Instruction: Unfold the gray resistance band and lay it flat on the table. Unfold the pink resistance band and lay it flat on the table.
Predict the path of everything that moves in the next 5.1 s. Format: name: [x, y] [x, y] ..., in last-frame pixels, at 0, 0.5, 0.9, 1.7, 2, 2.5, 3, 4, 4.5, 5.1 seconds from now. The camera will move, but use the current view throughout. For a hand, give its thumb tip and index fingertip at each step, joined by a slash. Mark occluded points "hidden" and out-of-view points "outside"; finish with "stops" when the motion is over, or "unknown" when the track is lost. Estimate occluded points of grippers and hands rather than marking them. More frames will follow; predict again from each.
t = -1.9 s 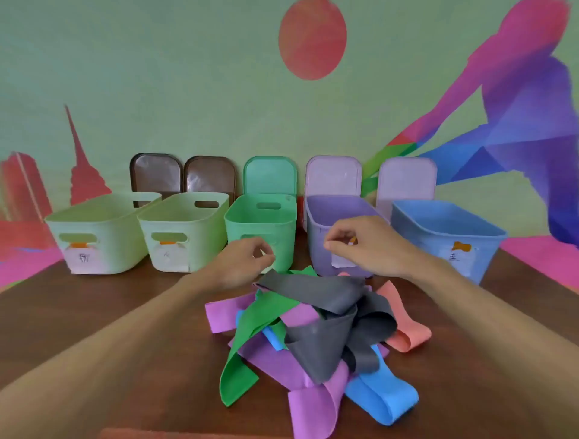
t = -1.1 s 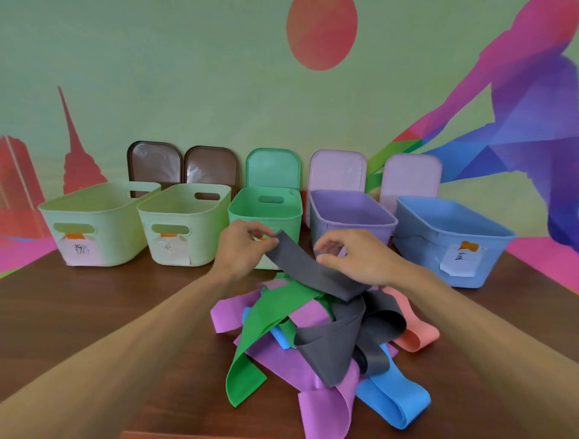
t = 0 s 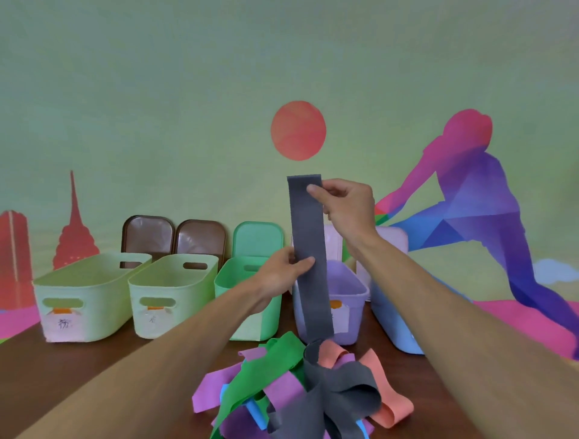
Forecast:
gray resistance band: [310, 258] [233, 268] [144, 386] outside outside outside stops
pink resistance band: [217, 386] [217, 386] [217, 386] [217, 386] [217, 386] [212, 386] [235, 343] [274, 300] [275, 288] [267, 271]
left hand: [313, 257]/[312, 254] [238, 259]/[240, 279] [151, 361]/[139, 390] [153, 426]/[137, 424] [161, 402]/[153, 394] [201, 388]/[197, 387] [222, 325]/[220, 320] [278, 326]/[281, 331] [268, 301]/[266, 310] [265, 292]/[265, 301]
right hand: [309, 187]/[313, 195] [281, 190]/[282, 196] [199, 295]/[204, 289] [195, 358]/[210, 351] [184, 345]/[201, 348] [205, 368]/[208, 366] [235, 324]/[235, 322] [278, 266]/[280, 263] [296, 243]/[297, 242] [319, 236]/[318, 236]

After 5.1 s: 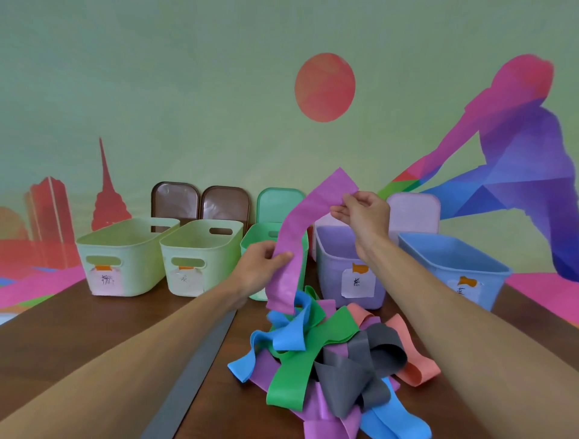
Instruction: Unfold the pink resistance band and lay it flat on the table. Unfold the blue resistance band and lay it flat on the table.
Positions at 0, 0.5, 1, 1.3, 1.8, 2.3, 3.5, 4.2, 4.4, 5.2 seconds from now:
pink resistance band: [295, 231] [192, 279] [123, 357] [120, 373] [101, 395] stops
blue resistance band: [291, 328] [291, 328] [291, 328] [291, 328] [289, 327] [286, 326] [314, 278] [311, 248] [291, 244] [95, 336]
left hand: [292, 253]/[292, 261] [192, 291]/[187, 299] [121, 368]/[113, 379] [129, 380]/[114, 389] [149, 358]/[150, 346] [256, 327]/[254, 325] [295, 294]/[293, 298] [309, 254]/[310, 261] [288, 238]/[289, 244] [82, 334]/[67, 349]
right hand: [348, 197]/[348, 197] [256, 234]/[257, 231] [197, 298]/[201, 298] [193, 301]/[196, 301] [198, 300]/[203, 304] [268, 300]/[275, 302] [330, 238]/[331, 236] [341, 188]/[333, 186] [322, 189]/[321, 188] [179, 267]/[176, 271]

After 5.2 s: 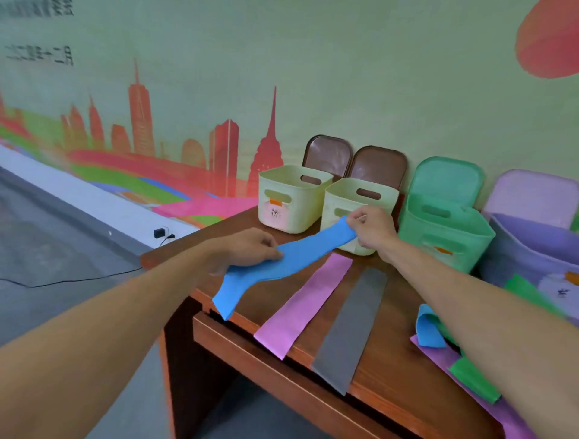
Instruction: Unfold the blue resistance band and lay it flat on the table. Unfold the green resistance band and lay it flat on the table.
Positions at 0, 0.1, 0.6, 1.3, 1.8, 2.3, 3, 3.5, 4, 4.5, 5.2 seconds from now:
blue resistance band: [288, 258] [280, 260] [268, 275] [273, 281] stops
blue resistance band: [429, 328] [429, 328] [429, 328] [429, 328] [429, 328] [440, 301] [456, 263] [485, 233] [467, 219] [457, 191] [305, 228]
left hand: [283, 253]/[274, 261] [273, 257]/[265, 266] [264, 271]/[267, 275] [268, 286]/[260, 267] [383, 289]/[381, 289] [409, 290]/[407, 290] [447, 237]/[428, 232] [495, 163]/[481, 166] [484, 130]/[482, 158] [447, 204]/[452, 202] [302, 231]/[284, 249]
right hand: [351, 219]/[347, 222] [335, 221]/[333, 223] [313, 243]/[315, 242] [316, 248]/[313, 244] [401, 271]/[401, 271] [465, 299]/[462, 299] [444, 260]/[450, 263] [487, 194]/[482, 204] [491, 145]/[488, 146] [505, 98]/[506, 97] [370, 190]/[377, 184]

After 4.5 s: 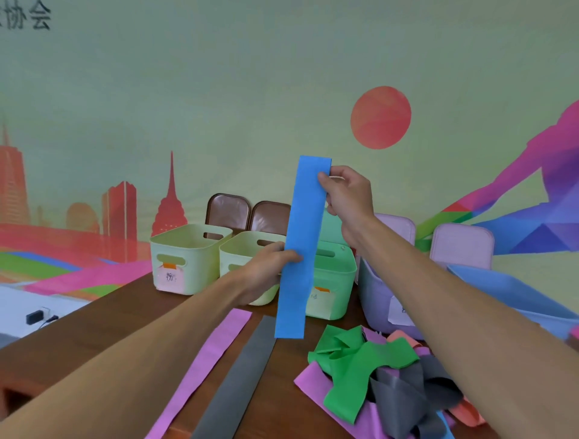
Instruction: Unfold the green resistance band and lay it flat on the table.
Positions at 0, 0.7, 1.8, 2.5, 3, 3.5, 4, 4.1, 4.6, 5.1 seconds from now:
blue resistance band: [302, 246] [185, 294] [172, 345] [165, 355] [158, 356] stops
green resistance band: [359, 369] [359, 369] [359, 369] [359, 369] [359, 369] [355, 369] [353, 366] [350, 362] [358, 352] [367, 304]
left hand: [301, 256]/[307, 253] [181, 298]/[162, 321] [155, 350]/[153, 350] [153, 363]/[147, 350] [260, 341]/[265, 337] [336, 354]/[322, 363] [339, 379]/[331, 378] [338, 364]/[331, 365] [344, 338]/[337, 340] [363, 276]/[358, 277]
right hand: [321, 176]/[320, 176] [247, 248]/[252, 242] [224, 299]/[228, 301] [219, 301]/[222, 299] [290, 322]/[290, 321] [360, 328]/[359, 328] [368, 345]/[366, 342] [368, 346]/[366, 344] [365, 339]/[360, 336] [366, 306]/[375, 299]

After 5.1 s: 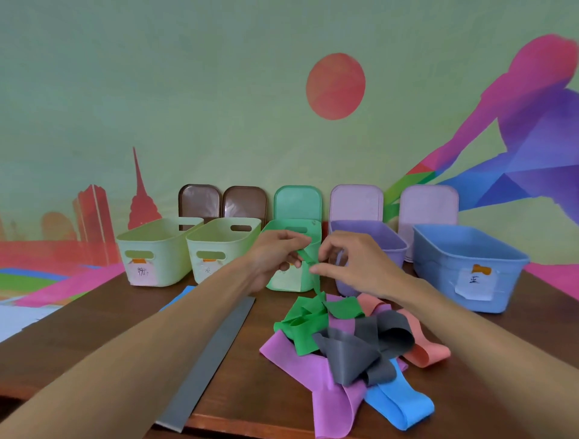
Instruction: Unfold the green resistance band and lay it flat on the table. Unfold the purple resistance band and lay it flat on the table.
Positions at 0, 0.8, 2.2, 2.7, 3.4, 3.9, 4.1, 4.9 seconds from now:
green resistance band: [311, 267] [335, 230] [238, 363] [240, 371] [240, 382] [240, 382] [240, 382] [254, 370]
left hand: [310, 242]/[307, 243] [337, 256]/[337, 247] [249, 348]/[252, 353] [244, 371]/[243, 374] [258, 355]/[253, 342] [280, 331]/[277, 326] [282, 332]/[283, 325] [257, 316]/[262, 315]
right hand: [309, 268]/[318, 261] [335, 181]/[336, 180] [270, 294]/[278, 299] [281, 303]/[285, 304] [274, 294]/[277, 286] [288, 317]/[293, 319] [293, 313]/[300, 319] [281, 308]/[283, 311]

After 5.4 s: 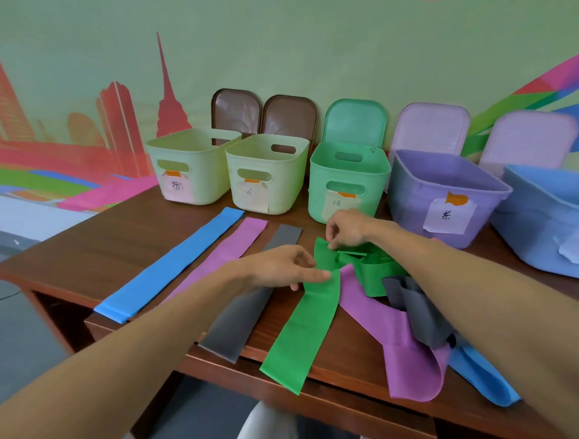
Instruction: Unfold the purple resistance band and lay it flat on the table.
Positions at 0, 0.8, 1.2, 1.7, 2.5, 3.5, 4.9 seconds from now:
green resistance band: [312, 312] [308, 293] [300, 304] [297, 310] [318, 348] stops
pinkish-purple resistance band: [394, 328] [394, 328] [394, 328] [394, 328] [395, 324] [495, 234] [324, 202]
left hand: [332, 275]/[317, 266] [304, 300]/[303, 295] [299, 312]/[296, 299] [299, 312]/[295, 282] [304, 298]/[313, 288] [479, 216]/[455, 225] [313, 206]/[307, 216]
right hand: [327, 247]/[327, 242] [338, 193]/[336, 191] [323, 223]/[325, 222] [318, 230]/[318, 223] [368, 262]/[375, 253] [492, 111]/[484, 104] [383, 149]/[376, 134]

